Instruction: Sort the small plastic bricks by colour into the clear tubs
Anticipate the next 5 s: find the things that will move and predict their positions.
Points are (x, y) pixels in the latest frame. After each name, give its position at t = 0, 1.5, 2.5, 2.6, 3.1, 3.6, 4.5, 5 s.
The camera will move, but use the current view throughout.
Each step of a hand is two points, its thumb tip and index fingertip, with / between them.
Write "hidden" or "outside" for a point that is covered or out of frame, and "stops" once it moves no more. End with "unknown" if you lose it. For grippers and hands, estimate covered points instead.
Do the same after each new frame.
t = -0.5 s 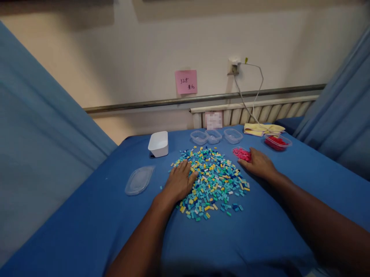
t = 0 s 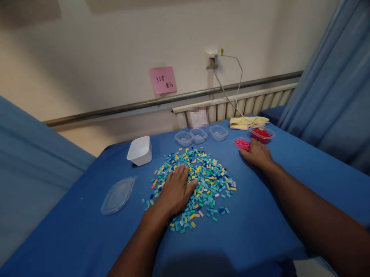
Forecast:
empty clear plastic lid: hidden hidden (97, 193) (106, 190) (127, 193) (141, 188) (222, 152) (232, 155)
right hand: (241, 149)/(251, 141) (224, 163)/(219, 159) (228, 159)/(226, 160) (227, 159)/(225, 160) (227, 161)/(225, 162) (227, 160)/(225, 161) (228, 159)/(224, 157) (231, 164)/(231, 160)

